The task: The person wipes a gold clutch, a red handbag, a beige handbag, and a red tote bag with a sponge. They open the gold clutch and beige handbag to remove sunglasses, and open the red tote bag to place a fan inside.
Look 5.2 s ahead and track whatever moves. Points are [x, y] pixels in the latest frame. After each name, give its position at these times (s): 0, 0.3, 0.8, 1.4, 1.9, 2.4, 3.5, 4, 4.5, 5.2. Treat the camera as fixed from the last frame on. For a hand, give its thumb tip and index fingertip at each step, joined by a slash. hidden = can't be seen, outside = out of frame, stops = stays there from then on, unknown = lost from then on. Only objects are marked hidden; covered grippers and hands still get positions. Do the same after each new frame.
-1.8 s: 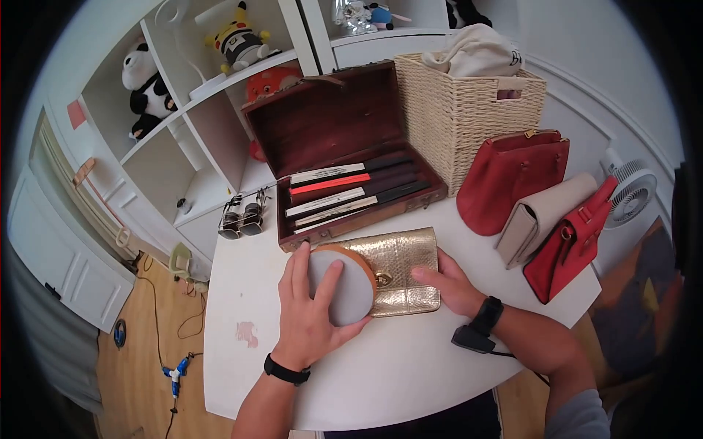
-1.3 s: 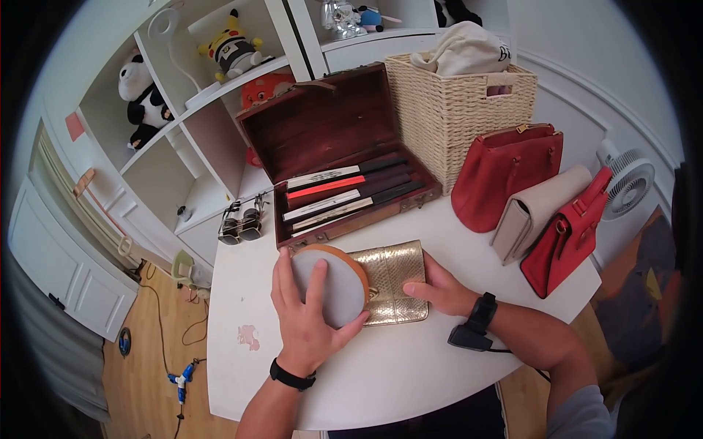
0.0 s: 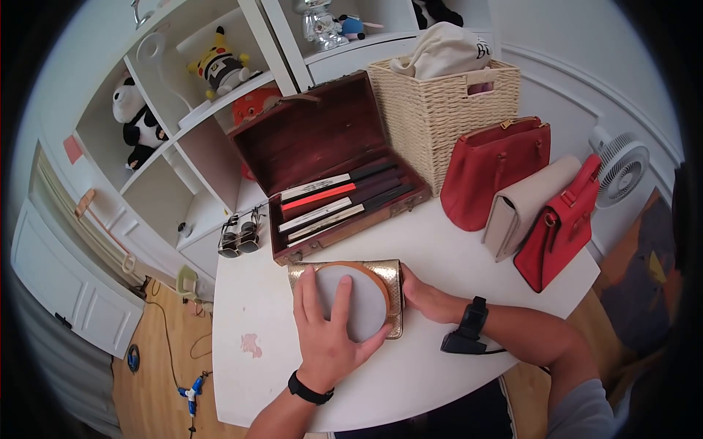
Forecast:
gold clutch: [349, 299] [348, 301] [368, 289] [383, 267] [379, 287] [384, 290] [367, 270] [377, 281] [376, 295] [367, 253]
round orange and gray sponge: [350, 300] [343, 302] [346, 312] [303, 286] [300, 290] [316, 291] [361, 305] [334, 295] [285, 283] [314, 288]
left hand: [381, 329]/[349, 278] [378, 325]/[338, 279] [382, 346]/[340, 288] [284, 291]/[298, 262] [288, 303]/[292, 266] [295, 290]/[317, 270] [390, 342]/[347, 279] [365, 321]/[315, 270] [269, 296]/[279, 263] [316, 306]/[287, 260]
right hand: [405, 277]/[380, 260] [384, 314]/[373, 264] [398, 311]/[372, 285] [425, 265]/[413, 242] [424, 277]/[406, 249] [430, 278]/[407, 248] [404, 275]/[389, 257] [419, 255]/[398, 251] [416, 259]/[397, 252] [420, 255]/[405, 228]

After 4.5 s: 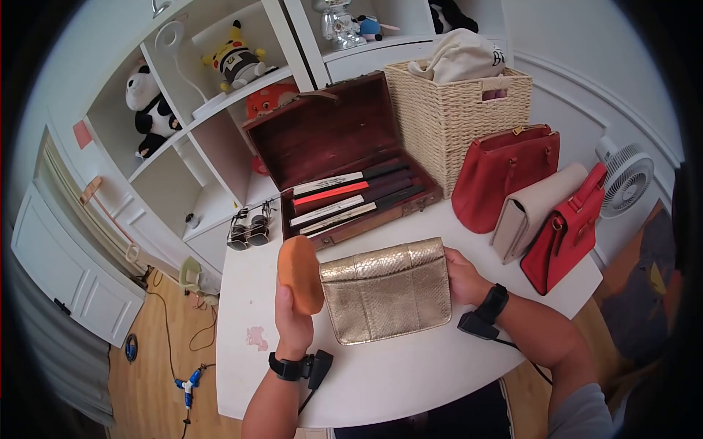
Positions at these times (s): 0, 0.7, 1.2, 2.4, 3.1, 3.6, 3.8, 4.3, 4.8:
gold clutch: [387, 291] [381, 248] [383, 251] [376, 277] [370, 281] [370, 289] [366, 289] [373, 286] [372, 283]
round orange and gray sponge: [300, 274] [332, 280] [342, 281] [247, 319] stops
left hand: [284, 287]/[293, 255] [332, 298]/[302, 253] [371, 308]/[303, 259] [365, 322]/[354, 276] [353, 310]/[358, 291] [361, 317]/[373, 299] [363, 310]/[369, 298] [354, 315]/[338, 269] [354, 312]/[338, 281]
right hand: [428, 257]/[410, 250] [433, 252]/[418, 226] [427, 262]/[418, 233] [404, 315]/[389, 286] [414, 268]/[404, 245] [407, 290]/[404, 238] [403, 311]/[409, 234] [409, 298]/[409, 225] [409, 294]/[419, 241]

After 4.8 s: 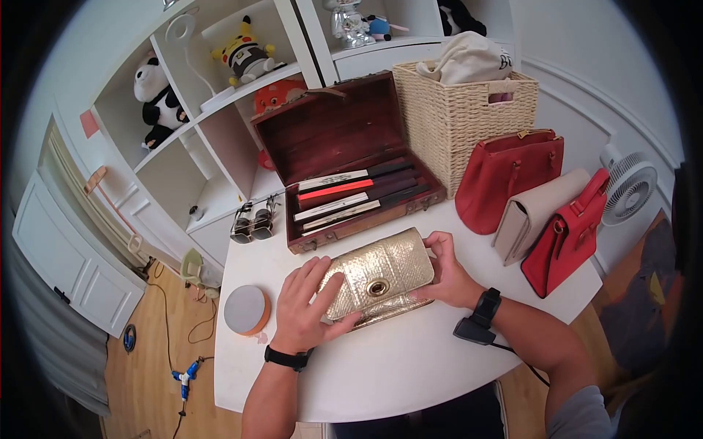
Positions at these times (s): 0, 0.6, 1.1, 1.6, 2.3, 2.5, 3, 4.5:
gold clutch: [373, 279] [378, 302] [375, 286] [373, 296] [365, 286] [367, 278] [388, 264] [386, 268]
red sunglasses: hidden hidden [387, 299] [387, 299] [358, 318] [367, 312] [321, 284] [277, 260]
left hand: [355, 307]/[341, 275] [341, 328]/[298, 279] [347, 296]/[347, 287] [352, 314]/[352, 304] [341, 326]/[340, 326] [342, 314]/[342, 314] [259, 292]/[261, 291] [270, 282]/[271, 281]
right hand: [410, 292]/[421, 239] [412, 297]/[405, 269] [428, 279]/[412, 247] [423, 304]/[395, 274] [415, 327]/[404, 254] [413, 319]/[407, 246] [423, 288]/[428, 224] [423, 290]/[423, 228]

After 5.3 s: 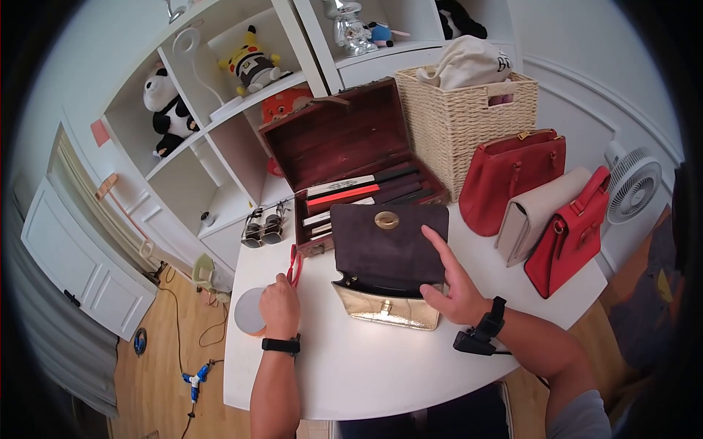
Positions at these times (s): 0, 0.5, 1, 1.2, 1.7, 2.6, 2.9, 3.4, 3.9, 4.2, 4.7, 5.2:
gold clutch: [389, 270] [389, 269] [388, 270] [387, 273] [387, 288] [380, 291] [383, 289] [384, 283] [377, 291] [376, 292] [377, 296] [379, 315]
left hand: [289, 286]/[283, 286] [296, 289]/[292, 291] [302, 291]/[301, 276] [302, 292]/[304, 280] [295, 288]/[301, 276] [366, 303]/[328, 253] [371, 302]/[332, 254] [377, 308]/[370, 288] [381, 306]/[374, 301] [378, 304]/[370, 311] [292, 273]/[289, 279] [330, 287]/[328, 283]
right hand: [424, 290]/[424, 231] [423, 290]/[423, 231] [423, 290]/[423, 232] [423, 290]/[422, 239] [423, 286]/[444, 261] [411, 293]/[410, 243] [407, 287]/[413, 246] [405, 287]/[411, 255] [404, 297]/[411, 263] [404, 299]/[411, 264] [406, 295]/[408, 262] [410, 317]/[405, 292]

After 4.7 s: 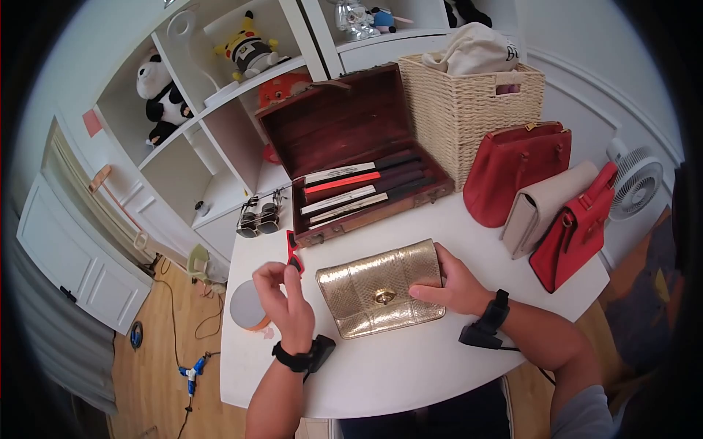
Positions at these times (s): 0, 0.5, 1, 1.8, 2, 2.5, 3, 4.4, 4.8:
gold clutch: [381, 289] [378, 316] [484, 374] [595, 292] [601, 302] [599, 284] [596, 283] [587, 317] [587, 317]
red top-handle handbag: [572, 234] [572, 234] [572, 234] [572, 234] [572, 234] [572, 234] [572, 234] [528, 265] [435, 292]
left hand: [291, 266]/[288, 271] [330, 279]/[328, 274] [330, 279]/[330, 280] [330, 279]/[329, 281] [330, 280]/[329, 282] [330, 280]/[330, 283] [332, 280]/[331, 283] [333, 283]/[333, 281] [388, 358]/[358, 251]
right hand: [413, 289]/[413, 254] [416, 311]/[411, 285] [517, 367]/[513, 334] [618, 280]/[616, 253] [621, 292]/[625, 269] [621, 274]/[619, 248] [619, 271]/[615, 245] [585, 243]/[590, 241] [541, 296]/[542, 258]

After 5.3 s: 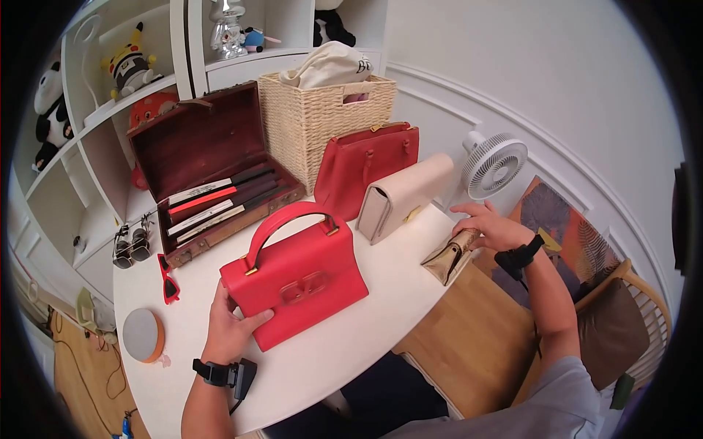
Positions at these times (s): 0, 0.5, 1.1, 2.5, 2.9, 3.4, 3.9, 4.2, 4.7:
round orange and gray sponge: [144, 335] [144, 335] [144, 335] [203, 274] [193, 274] [214, 277] [240, 281] [235, 283] [248, 273]
red top-handle handbag: [299, 285] [269, 278] [242, 268] [243, 266] [242, 266] [243, 265] [234, 277] [239, 264] [226, 285]
left hand: [274, 314]/[249, 272] [243, 305]/[217, 267] [216, 291]/[165, 256] [234, 298]/[198, 260] [225, 295]/[185, 252] [245, 302]/[214, 257] [261, 310]/[242, 264] [256, 314]/[237, 267] [272, 303]/[245, 252]
right hand: [472, 252]/[456, 236] [455, 251]/[425, 220] [263, 266]/[261, 233] [277, 252]/[269, 235] [275, 252]/[267, 237] [277, 251]/[269, 236] [270, 272]/[260, 248] [274, 259]/[265, 241] [274, 271]/[256, 250]

